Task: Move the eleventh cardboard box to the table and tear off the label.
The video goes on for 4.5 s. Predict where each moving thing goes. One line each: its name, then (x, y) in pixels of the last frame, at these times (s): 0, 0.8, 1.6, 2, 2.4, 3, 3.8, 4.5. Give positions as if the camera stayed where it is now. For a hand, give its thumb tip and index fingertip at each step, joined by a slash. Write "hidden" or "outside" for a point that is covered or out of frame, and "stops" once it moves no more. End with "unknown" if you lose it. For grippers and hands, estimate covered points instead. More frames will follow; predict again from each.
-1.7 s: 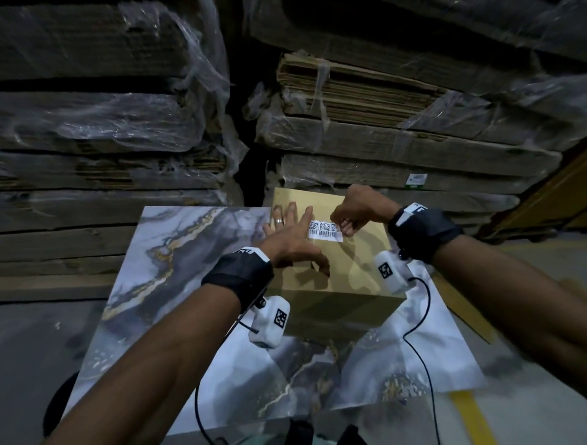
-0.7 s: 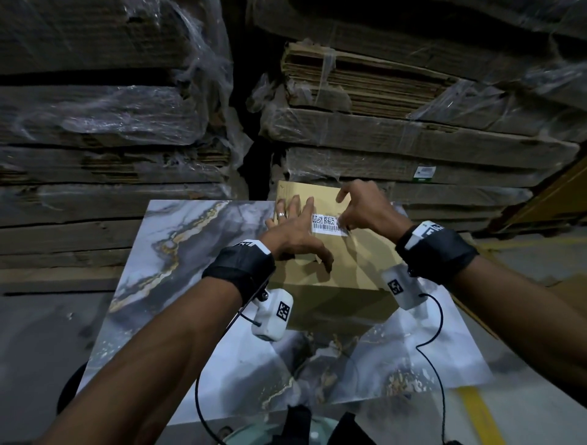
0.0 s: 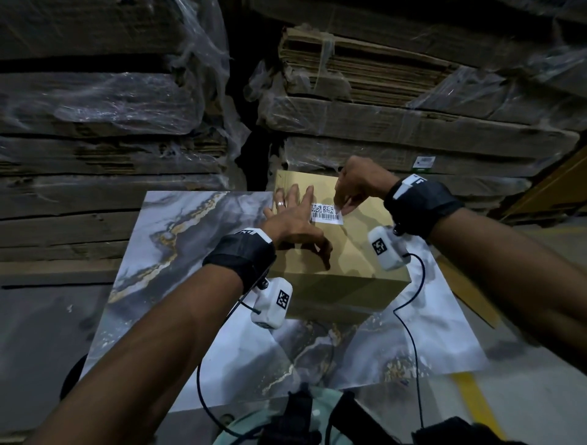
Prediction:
white barcode label: (327, 214) (327, 214) (325, 213) (321, 213) (321, 212) (320, 211) (314, 212) (315, 209)
right hand: (338, 207)/(339, 201) (358, 216)/(335, 212) (341, 216)/(336, 215) (335, 211)/(330, 205) (335, 205)/(331, 202) (330, 200)/(329, 201) (321, 218)/(318, 217) (322, 206)/(323, 207)

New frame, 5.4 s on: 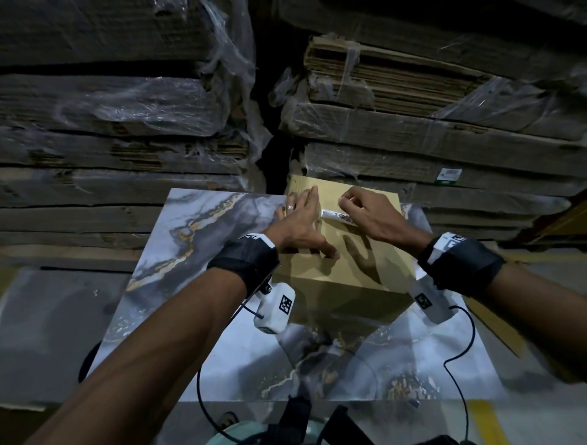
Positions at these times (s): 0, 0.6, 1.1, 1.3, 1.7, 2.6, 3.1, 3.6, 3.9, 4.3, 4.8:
white barcode label: (337, 217) (322, 215) (332, 211) (334, 212) (339, 221) (346, 223) (351, 223) (375, 212) (374, 189) (380, 195) (381, 198)
left hand: (338, 255)/(313, 186) (337, 255)/(314, 187) (338, 256)/(313, 187) (338, 257)/(314, 187) (339, 255)/(314, 187) (338, 256)/(313, 186) (338, 256)/(316, 189) (337, 256)/(319, 191) (348, 251)/(339, 209) (346, 246)/(349, 215) (350, 248)/(357, 218)
right hand: (339, 200)/(340, 206) (326, 211)/(336, 216) (336, 203)/(344, 214) (337, 205)/(348, 217) (343, 201)/(347, 219) (351, 212)/(338, 213) (363, 220)/(354, 215) (385, 212)/(379, 201) (381, 215)/(378, 188) (393, 219)/(386, 194) (394, 222)/(388, 197)

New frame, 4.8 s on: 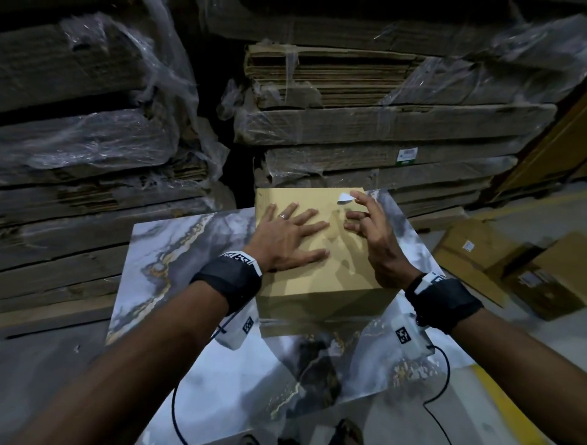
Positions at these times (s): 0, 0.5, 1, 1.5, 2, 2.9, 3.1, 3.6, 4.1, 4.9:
plain brown cardboard box: (322, 264) (322, 264) (322, 264) (322, 264) (322, 264) (315, 260) (314, 259) (289, 276) (200, 331) outside
white barcode label: (346, 197) (348, 198) (341, 201) (345, 202) (344, 205) (348, 201) (351, 210) (322, 234) (222, 308) outside
left hand: (327, 252)/(327, 220) (328, 257)/(336, 231) (324, 263)/(334, 235) (323, 263)/(333, 233) (314, 275)/(328, 241) (311, 248)/(286, 217) (309, 249)/(265, 218) (284, 276)/(247, 266) (175, 398)/(110, 397) unknown
right hand: (363, 219)/(352, 194) (362, 215)/(353, 195) (363, 215)/(349, 199) (370, 212)/(353, 201) (367, 213)/(351, 203) (356, 222)/(353, 199) (347, 245)/(357, 205) (325, 262)/(329, 229) (234, 351)/(229, 297) outside

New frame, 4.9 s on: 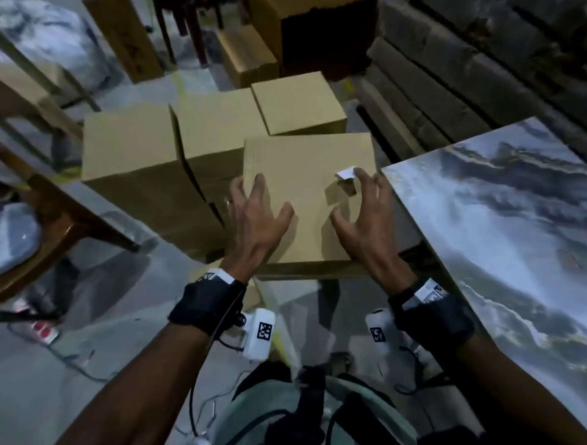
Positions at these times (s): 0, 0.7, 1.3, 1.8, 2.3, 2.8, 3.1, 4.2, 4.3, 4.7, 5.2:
plain brown cardboard box: (310, 204) (231, 284) (216, 289) (214, 292) (212, 274) stops
white barcode label: (346, 173) (253, 261) (234, 269) (239, 273) (293, 250) (337, 224) (340, 221) (351, 204) (352, 205) (351, 203) (347, 204)
left hand: (289, 204)/(262, 179) (213, 298)/(188, 280) (203, 303)/(179, 279) (209, 304)/(191, 279) (268, 257)/(270, 238) (320, 212)/(321, 200) (331, 209)/(331, 197) (336, 215)/(335, 202) (336, 215)/(335, 204) (336, 216)/(337, 206) (335, 217)/(335, 208)
right hand: (337, 208)/(357, 171) (245, 285)/(247, 255) (235, 281)/(229, 255) (241, 281)/(234, 257) (298, 250)/(294, 237) (345, 210)/(339, 203) (350, 206)/(345, 201) (352, 201)/(351, 201) (353, 202)/(352, 200) (353, 201)/(353, 200) (348, 201)/(347, 197)

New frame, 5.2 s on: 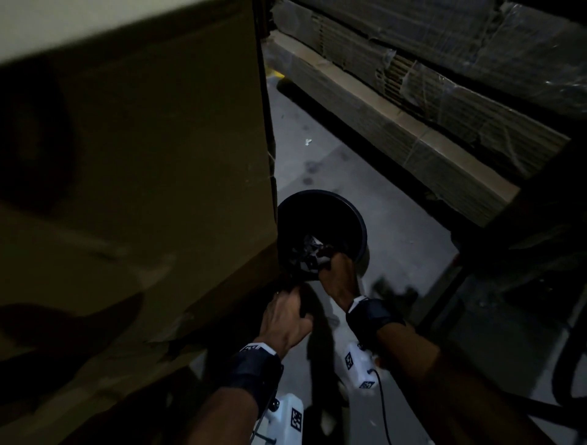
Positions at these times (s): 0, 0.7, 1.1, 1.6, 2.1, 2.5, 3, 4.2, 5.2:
left hand: (309, 313)/(300, 286) outside/(295, 375) outside unknown
right hand: (322, 263)/(317, 253) (332, 392)/(329, 375) outside unknown

